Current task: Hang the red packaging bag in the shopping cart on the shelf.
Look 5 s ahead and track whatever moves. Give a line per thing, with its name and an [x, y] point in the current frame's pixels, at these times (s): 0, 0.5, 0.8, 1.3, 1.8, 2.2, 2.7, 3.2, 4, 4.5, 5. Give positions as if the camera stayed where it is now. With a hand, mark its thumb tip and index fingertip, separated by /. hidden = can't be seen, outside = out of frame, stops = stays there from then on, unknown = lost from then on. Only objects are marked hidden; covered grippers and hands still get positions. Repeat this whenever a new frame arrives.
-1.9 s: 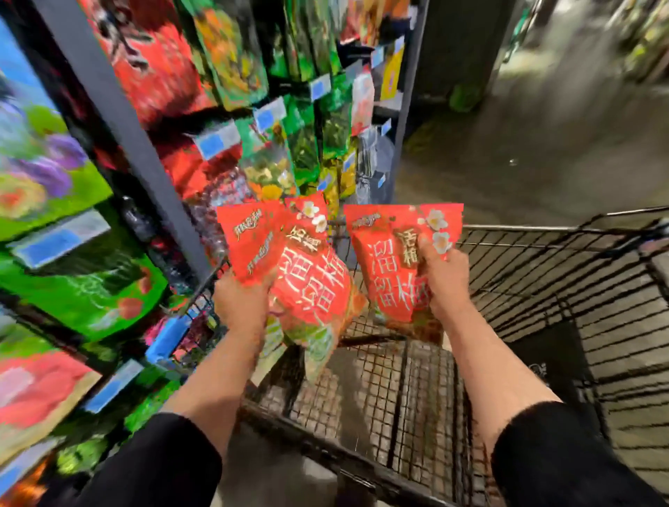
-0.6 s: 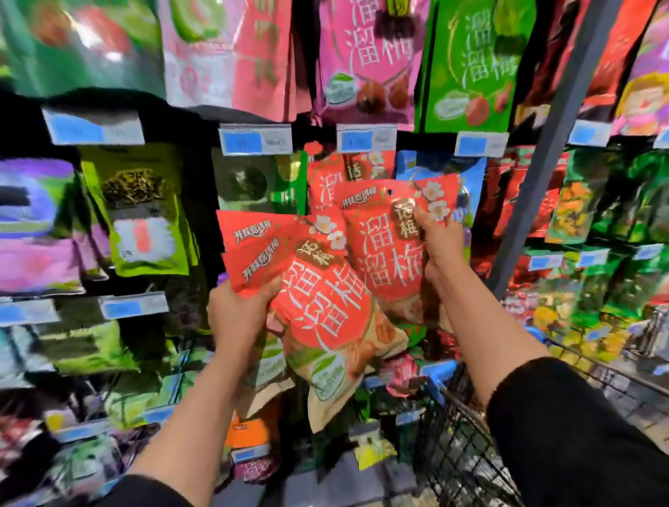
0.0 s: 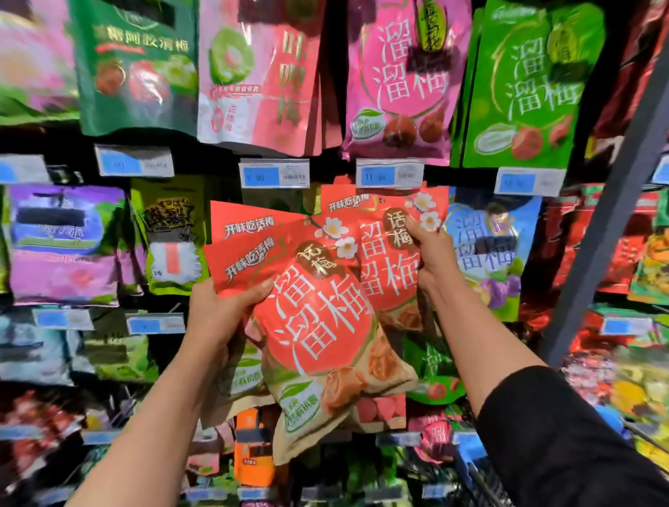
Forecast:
red plum snack bag: [387, 256] [387, 247] [382, 239] [374, 233] [374, 233] [374, 233] hidden hidden hidden hidden hidden
red plum snack bag: [317, 326] [332, 332] [328, 330] [334, 349] [354, 354] [377, 287] [374, 256] [371, 252] [366, 228] [366, 220] [366, 220]
red plum snack bag: [256, 298] [272, 300] [268, 306] [286, 315] [304, 324] [284, 335] [234, 299] [249, 306] [289, 325] [336, 329] [371, 271]
left hand: [273, 286]/[261, 269] [292, 292]/[282, 276] [290, 296]/[280, 279] [301, 313]/[290, 300] [321, 317]/[312, 301] [274, 295]/[261, 324] [204, 258]/[190, 287] [219, 264]/[217, 278] [268, 286]/[267, 296] [309, 290]/[311, 302] [335, 264]/[330, 267]
right hand: [399, 224]/[404, 222] [395, 212]/[402, 213] [401, 216]/[402, 220] [338, 249]/[354, 261] [361, 281]/[370, 262] [399, 230]/[418, 225] [396, 201]/[413, 198] [394, 194]/[425, 194] [356, 251]/[376, 245] [363, 265]/[363, 258] [400, 215]/[406, 213]

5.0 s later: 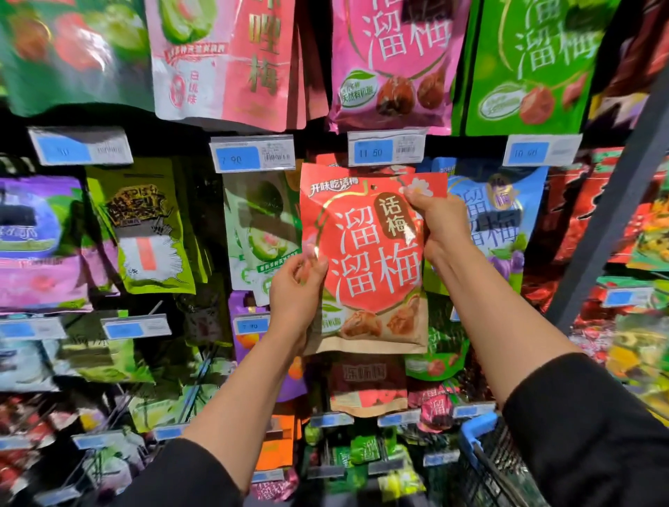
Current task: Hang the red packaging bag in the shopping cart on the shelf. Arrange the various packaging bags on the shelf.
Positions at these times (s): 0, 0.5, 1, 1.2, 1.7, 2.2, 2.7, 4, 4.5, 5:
red plum snack bag: [368, 256] [371, 236] [365, 223] stops
pink and green bayberry bag: [368, 382] [368, 382] [368, 382] [368, 382] [368, 382] [361, 352] [362, 352] [352, 355] stops
purple bag with orange fruit: [261, 345] [261, 345] [261, 345] [261, 345] [261, 345] [261, 345] [261, 345] [278, 336] [273, 344] [273, 344]
left hand: [330, 255]/[324, 257] [337, 267]/[303, 239] [337, 281]/[323, 251] [337, 295]/[325, 269] [330, 395]/[318, 377] [369, 379]/[328, 354] [363, 378]/[321, 354] [279, 373]/[235, 348] [315, 396]/[284, 367] [497, 312]/[471, 274]
right hand: [399, 195]/[405, 192] [398, 180]/[404, 176] [341, 236]/[368, 212] [342, 234]/[371, 224] [397, 358]/[419, 349] [359, 384]/[392, 348] [360, 379]/[401, 337] [279, 373]/[305, 346] [317, 388]/[333, 375] [505, 305]/[516, 300]

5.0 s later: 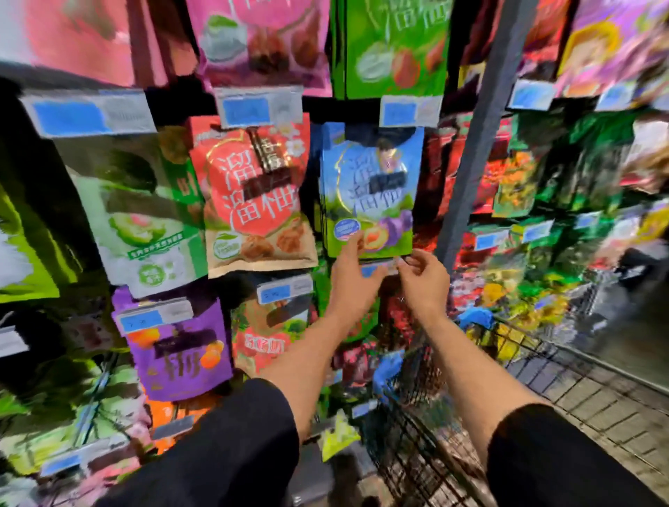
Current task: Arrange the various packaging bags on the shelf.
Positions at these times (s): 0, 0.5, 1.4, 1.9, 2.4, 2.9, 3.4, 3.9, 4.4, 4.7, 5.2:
red plum snack bag: [254, 193] [254, 193] [254, 193] [257, 192] [263, 191] [275, 199] stops
white and green plum bag: [141, 209] [141, 209] [141, 209] [141, 209] [141, 209] [145, 211] [153, 204] [144, 203] [149, 218] stops
left hand: [385, 270]/[363, 238] [367, 229]/[314, 192] [330, 246]/[310, 212] [263, 217]/[203, 188] [261, 236]/[215, 199] [154, 230]/[63, 219] [126, 233]/[109, 227] [117, 242]/[88, 234] outside outside outside
right hand: [395, 263]/[404, 257] [355, 230]/[414, 187] [361, 218]/[404, 204] [281, 195]/[295, 187] [291, 197]/[318, 181] [163, 225]/[190, 208] [152, 233]/[207, 201] [150, 243]/[197, 210] outside/[37, 208] [4, 231]/[61, 212] outside

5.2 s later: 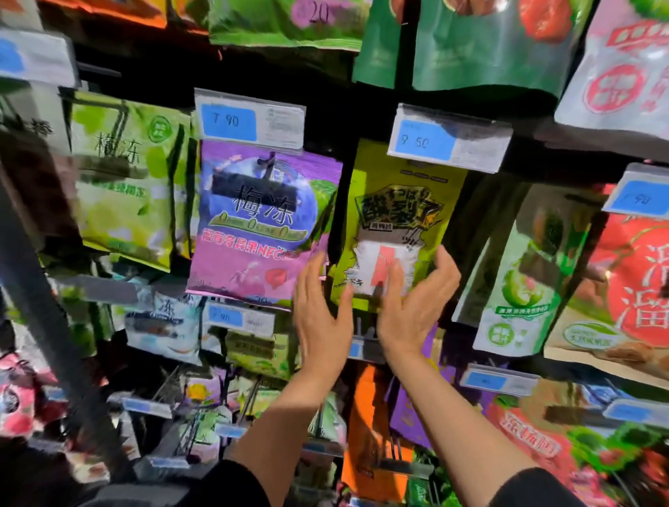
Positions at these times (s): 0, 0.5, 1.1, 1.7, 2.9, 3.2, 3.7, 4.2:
light green plum jelly bag: [125, 180] [125, 180] [125, 180] [139, 176] [130, 178] stops
pink peach jelly bag: [287, 23] [287, 23] [287, 23] [287, 23] [287, 23] [287, 23] outside outside
left hand: [346, 279]/[319, 252] [236, 218]/[203, 194] [209, 245]/[192, 215] [132, 209]/[69, 182] outside outside outside outside
right hand: [401, 257]/[436, 247] [298, 222]/[334, 208] [261, 246]/[320, 220] [140, 210]/[188, 168] outside outside outside outside

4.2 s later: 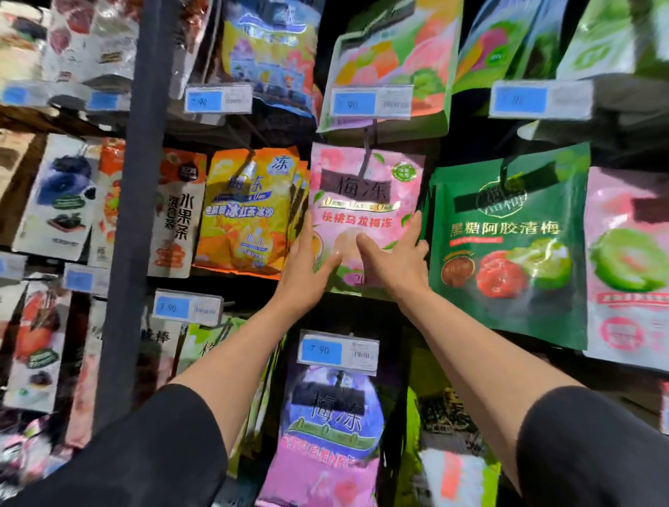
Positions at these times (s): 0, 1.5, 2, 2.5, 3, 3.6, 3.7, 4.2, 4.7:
dark green plum bag: [509, 240] [503, 238] [490, 242] stops
pink and white plum bag: [629, 267] [629, 267] [603, 257] [594, 257] [600, 254] [565, 262] stops
left hand: [343, 252]/[308, 207] [522, 276]/[476, 221] outside/[622, 217] outside/[635, 253] outside outside outside outside outside
right hand: [358, 235]/[421, 209] [536, 260]/[578, 232] outside outside outside outside outside outside outside

